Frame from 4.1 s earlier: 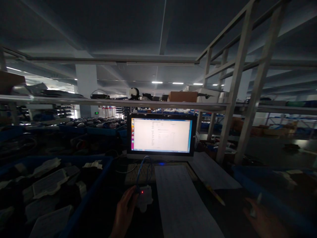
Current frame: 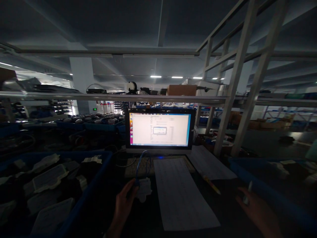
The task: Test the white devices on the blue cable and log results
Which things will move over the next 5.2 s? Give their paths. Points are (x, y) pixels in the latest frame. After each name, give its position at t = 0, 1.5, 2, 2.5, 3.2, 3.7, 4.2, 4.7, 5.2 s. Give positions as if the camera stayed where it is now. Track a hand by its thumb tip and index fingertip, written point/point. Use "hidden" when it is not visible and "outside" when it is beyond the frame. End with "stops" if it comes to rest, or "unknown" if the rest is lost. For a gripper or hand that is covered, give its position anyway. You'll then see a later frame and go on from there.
blue cable: (139, 161) (139, 162) (139, 162) (140, 163) (114, 159) stops
left hand: (136, 187)/(135, 182) (136, 188)/(135, 182) (136, 187)/(135, 182) (137, 187)/(136, 182) (127, 182)/(123, 180) stops

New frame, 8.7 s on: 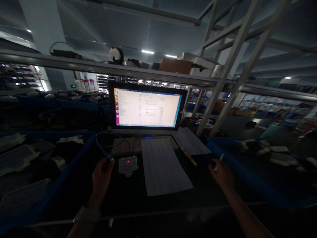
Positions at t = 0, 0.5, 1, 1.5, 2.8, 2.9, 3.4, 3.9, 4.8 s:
white pen: (218, 163) (219, 162) (219, 163) (219, 162) (219, 163) (219, 163) (219, 163) (215, 161) (180, 185)
printed paper log sheet: (163, 167) (163, 167) (163, 167) (163, 167) (163, 167) (163, 167) (163, 167) (163, 167) (161, 182)
right hand: (210, 164)/(211, 160) (210, 164)/(211, 160) (210, 164)/(211, 160) (210, 164)/(211, 160) (210, 164)/(211, 160) (210, 164)/(211, 160) (210, 164)/(211, 160) (205, 163)/(205, 157) (176, 199)/(172, 183)

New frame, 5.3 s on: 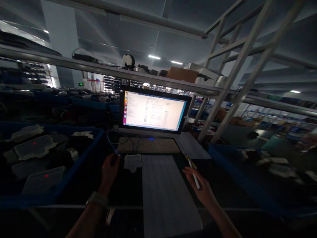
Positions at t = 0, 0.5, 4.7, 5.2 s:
white plastic device: hidden hidden (282, 168) (278, 162)
blue cable: (107, 137) (107, 137) hidden (129, 143)
white pen: (194, 174) (184, 160) hidden (308, 165)
right hand: (188, 177)/(184, 169) (176, 157)/(176, 159) (279, 172)/(294, 165) (271, 166)/(284, 160)

